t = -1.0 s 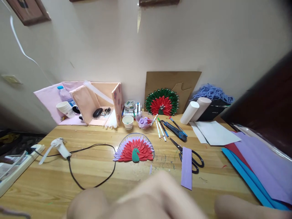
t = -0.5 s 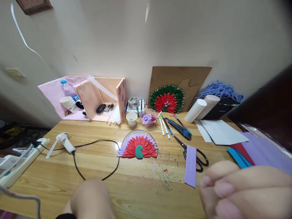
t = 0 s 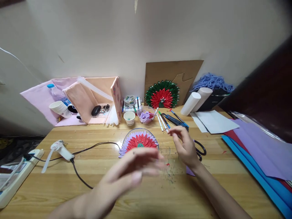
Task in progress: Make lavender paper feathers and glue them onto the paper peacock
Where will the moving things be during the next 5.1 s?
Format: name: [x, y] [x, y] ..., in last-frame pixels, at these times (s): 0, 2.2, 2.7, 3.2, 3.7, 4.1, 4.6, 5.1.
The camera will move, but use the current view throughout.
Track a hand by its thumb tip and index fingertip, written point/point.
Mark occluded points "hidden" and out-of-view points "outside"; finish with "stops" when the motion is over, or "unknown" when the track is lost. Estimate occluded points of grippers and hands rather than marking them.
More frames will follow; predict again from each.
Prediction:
lavender paper strip: [190, 171] [190, 171] [193, 151] [193, 137] [195, 138] [197, 139] [198, 138] [195, 136]
right hand: [173, 135]/[170, 133] [163, 136]/[160, 136] [191, 135]/[187, 135] [189, 139]/[192, 140] [188, 137]/[187, 135] [187, 138]/[184, 135] [188, 136]/[189, 142] [191, 138]/[187, 138]

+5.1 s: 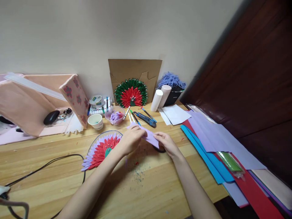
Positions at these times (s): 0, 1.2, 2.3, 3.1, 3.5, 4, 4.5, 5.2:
lavender paper strip: [147, 135] [138, 129] [124, 120] [127, 123] [125, 121] [130, 123] stops
black scissors: [159, 147] [156, 144] [144, 150] [145, 150] [143, 151] stops
left hand: [140, 136]/[146, 138] [144, 129]/[143, 129] [131, 121]/[129, 120] [133, 123]/[131, 122] [129, 121]/[127, 120] [133, 124]/[131, 123] stops
right hand: [154, 135]/[152, 135] [155, 132]/[154, 136] [149, 144]/[136, 153] [148, 146]/[141, 153] [142, 149]/[140, 154] [145, 149]/[139, 155] stops

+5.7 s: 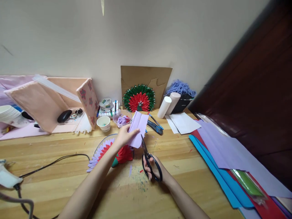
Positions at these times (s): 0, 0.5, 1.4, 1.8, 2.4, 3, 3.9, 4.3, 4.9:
lavender paper strip: [138, 129] [141, 128] [143, 130] [144, 131] [144, 138] [149, 133] [150, 138] stops
left hand: [140, 129]/[138, 131] [141, 134]/[137, 133] [142, 135]/[137, 132] [140, 132]/[136, 129] [140, 133]/[135, 131] [143, 130]/[141, 137] [144, 132]/[142, 139] stops
right hand: [151, 159]/[144, 164] [152, 157]/[144, 163] [154, 157]/[143, 165] [152, 159]/[144, 166] [149, 163]/[145, 168] [152, 155]/[146, 161] [153, 155]/[147, 161] [156, 156]/[146, 162] [157, 157]/[146, 161]

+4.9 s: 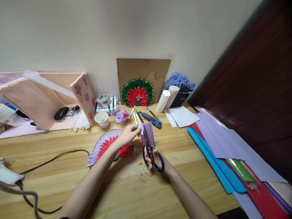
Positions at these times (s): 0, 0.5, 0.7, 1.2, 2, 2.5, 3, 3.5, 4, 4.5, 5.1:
lavender paper strip: [149, 133] [149, 133] [148, 134] [151, 135] [151, 135] [153, 135] [152, 136] [153, 135] [155, 134] [145, 135] [145, 135]
black scissors: [151, 151] [151, 150] [151, 150] [151, 150] [152, 150] [152, 151] [152, 150] [152, 150] [157, 144] [160, 138] [154, 141]
small lavender paper feather piece: hidden hidden hidden hidden hidden hidden hidden hidden [145, 127] [142, 129] [132, 125]
left hand: [142, 129]/[139, 135] [142, 128]/[139, 135] [141, 126]/[138, 133] [145, 129]/[142, 137] [146, 128]/[142, 135] [148, 130]/[142, 136] [147, 128]/[143, 136] [146, 127]/[144, 134] [146, 127]/[144, 133] [143, 132]/[142, 125] [134, 127]/[134, 122]
right hand: [155, 150]/[145, 155] [151, 149]/[147, 153] [152, 150]/[147, 153] [159, 151]/[145, 154] [159, 151]/[146, 153] [157, 151]/[146, 154] [153, 149]/[147, 153] [156, 150]/[147, 153] [155, 143]/[153, 147] [160, 136]/[161, 132] [135, 126]/[135, 124]

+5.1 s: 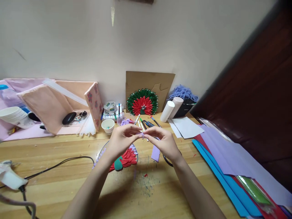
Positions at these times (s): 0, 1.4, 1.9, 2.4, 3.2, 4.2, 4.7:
small lavender paper feather piece: [142, 134] [145, 136] [144, 139] [145, 140] [144, 134] stops

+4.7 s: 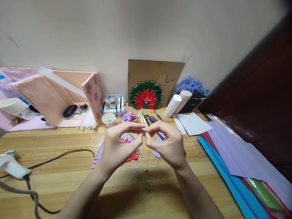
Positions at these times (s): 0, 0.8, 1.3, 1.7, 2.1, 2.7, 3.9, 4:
small lavender paper feather piece: [145, 132] [150, 135] [147, 133] [148, 134] [150, 134] [149, 134] [144, 135] [144, 135]
left hand: [142, 135]/[146, 127] [145, 139]/[150, 131] [143, 137]/[148, 133] [144, 137]/[148, 135] [144, 137]/[148, 136] [145, 138]/[149, 137] stops
right hand: [148, 134]/[147, 135] [149, 134]/[149, 134] [149, 134]/[148, 132] [153, 136]/[149, 136] [158, 134]/[156, 135] [154, 136]/[152, 138] [151, 142]/[147, 140] [152, 141]/[147, 140]

